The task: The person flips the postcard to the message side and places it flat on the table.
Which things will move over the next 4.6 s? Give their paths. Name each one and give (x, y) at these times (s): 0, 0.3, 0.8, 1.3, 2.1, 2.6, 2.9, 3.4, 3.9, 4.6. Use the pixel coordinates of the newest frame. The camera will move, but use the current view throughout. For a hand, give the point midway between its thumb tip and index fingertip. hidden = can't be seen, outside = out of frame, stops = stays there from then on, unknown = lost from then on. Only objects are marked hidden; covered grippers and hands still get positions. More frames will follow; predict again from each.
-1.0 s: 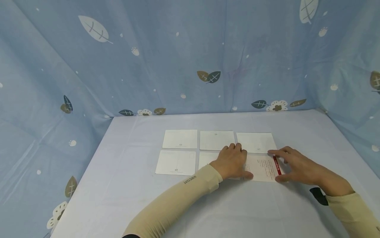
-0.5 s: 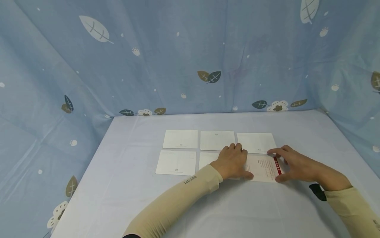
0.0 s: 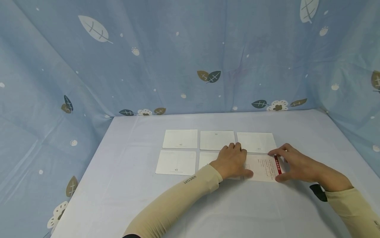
white postcard with red stripe and printed text on one side: (262, 167) (264, 167) (266, 167) (267, 168) (268, 167) (271, 161) (272, 154) (272, 154) (271, 154) (268, 154)
left hand: (247, 168) (245, 163) (247, 162) (247, 163) (247, 169) (250, 161) (251, 155) (250, 153) stops
right hand: (272, 169) (272, 169) (279, 164) (285, 169) (287, 170) (291, 164) (291, 159) (295, 151) (293, 153) (290, 156)

